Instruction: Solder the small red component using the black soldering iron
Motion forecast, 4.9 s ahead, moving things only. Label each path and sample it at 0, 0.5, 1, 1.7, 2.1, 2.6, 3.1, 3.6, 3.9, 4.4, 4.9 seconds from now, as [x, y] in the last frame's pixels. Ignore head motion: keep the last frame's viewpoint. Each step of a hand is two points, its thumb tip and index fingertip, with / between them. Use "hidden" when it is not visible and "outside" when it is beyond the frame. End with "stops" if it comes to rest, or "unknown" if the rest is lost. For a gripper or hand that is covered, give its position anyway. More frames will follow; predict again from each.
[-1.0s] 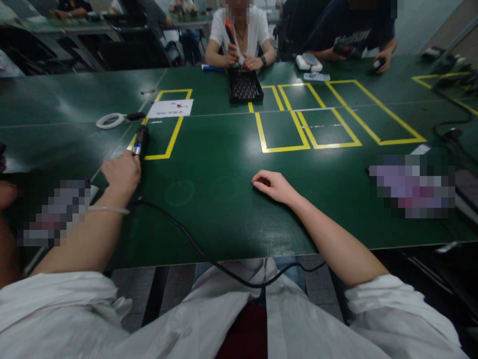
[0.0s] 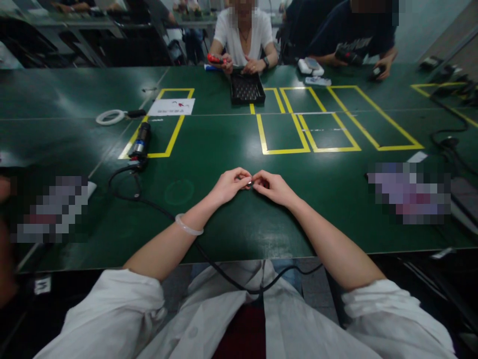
black corded soldering iron: [141, 144] [141, 144] [141, 144] [141, 144] [141, 144] [141, 144] [141, 144] [141, 144] [141, 144] [140, 146] [209, 156]
left hand: [252, 181]/[251, 179] [251, 186]/[251, 173] [251, 188]/[250, 182] [251, 187]/[251, 183] [249, 189]/[251, 184] [249, 188]/[249, 183] [244, 195]/[248, 185] [190, 172]/[193, 164] [152, 162]/[136, 147] [154, 167]/[142, 157] [219, 180]/[211, 161]

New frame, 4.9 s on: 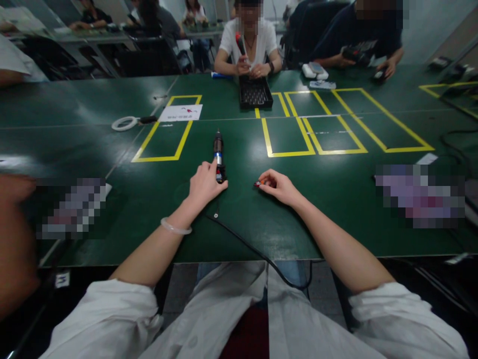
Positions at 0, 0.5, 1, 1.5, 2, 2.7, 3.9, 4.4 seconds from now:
black corded soldering iron: [219, 158] [251, 163] [252, 163] [252, 163] [249, 161] [155, 147] [149, 150] [149, 150]
small red component: [257, 184] [259, 184] [256, 185] [255, 185] [243, 184] [148, 166] [256, 188] [256, 188]
left hand: [227, 182]/[219, 163] [255, 193]/[251, 172] [256, 195]/[252, 173] [259, 188]/[251, 170] [247, 186]/[242, 167] [158, 167]/[147, 155] [258, 186]/[262, 174] [255, 180]/[259, 175]

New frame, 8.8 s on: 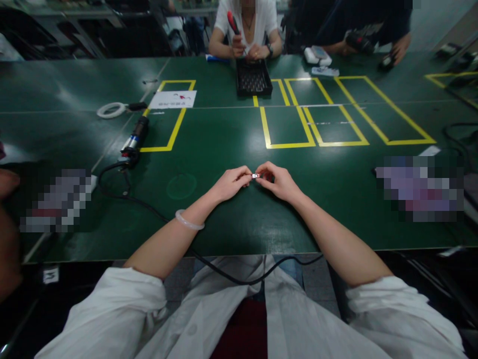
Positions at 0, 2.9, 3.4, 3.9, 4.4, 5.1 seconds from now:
black corded soldering iron: [136, 138] hidden [245, 155] [248, 156] stops

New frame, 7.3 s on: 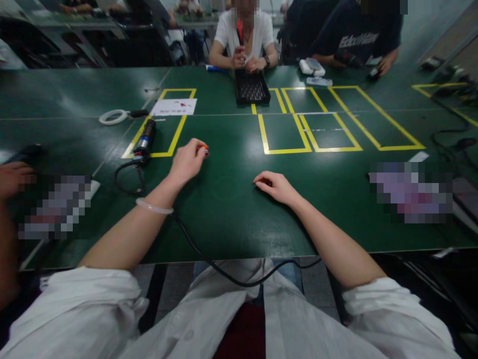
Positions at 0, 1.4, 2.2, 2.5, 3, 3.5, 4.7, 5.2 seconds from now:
small red component: [205, 150] [254, 181] stops
left hand: [204, 149]/[206, 148] [256, 184]/[255, 181] [257, 186]/[254, 182] [255, 184]/[254, 180] [255, 188]/[253, 181] [255, 185]/[254, 182] [195, 151]/[188, 139] [152, 160]/[138, 149]

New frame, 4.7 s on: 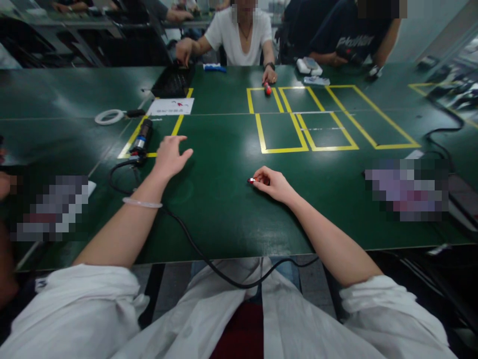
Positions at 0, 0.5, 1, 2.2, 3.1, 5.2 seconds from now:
black corded soldering iron: [142, 141] [140, 140] [172, 147] [242, 161] [243, 161] [130, 144]
left hand: [192, 151]/[185, 139] [149, 160]/[135, 149] [183, 168]/[173, 154] [246, 192]/[244, 169] [247, 187]/[241, 165] unknown

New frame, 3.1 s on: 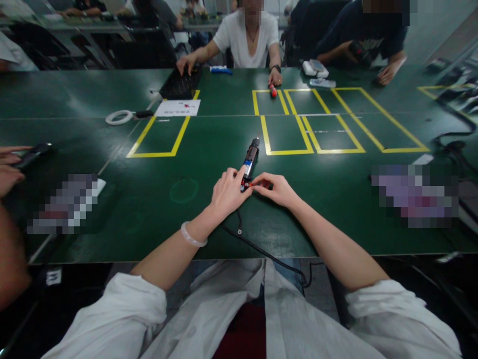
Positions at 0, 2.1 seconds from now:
black corded soldering iron: [249, 163] [140, 145]

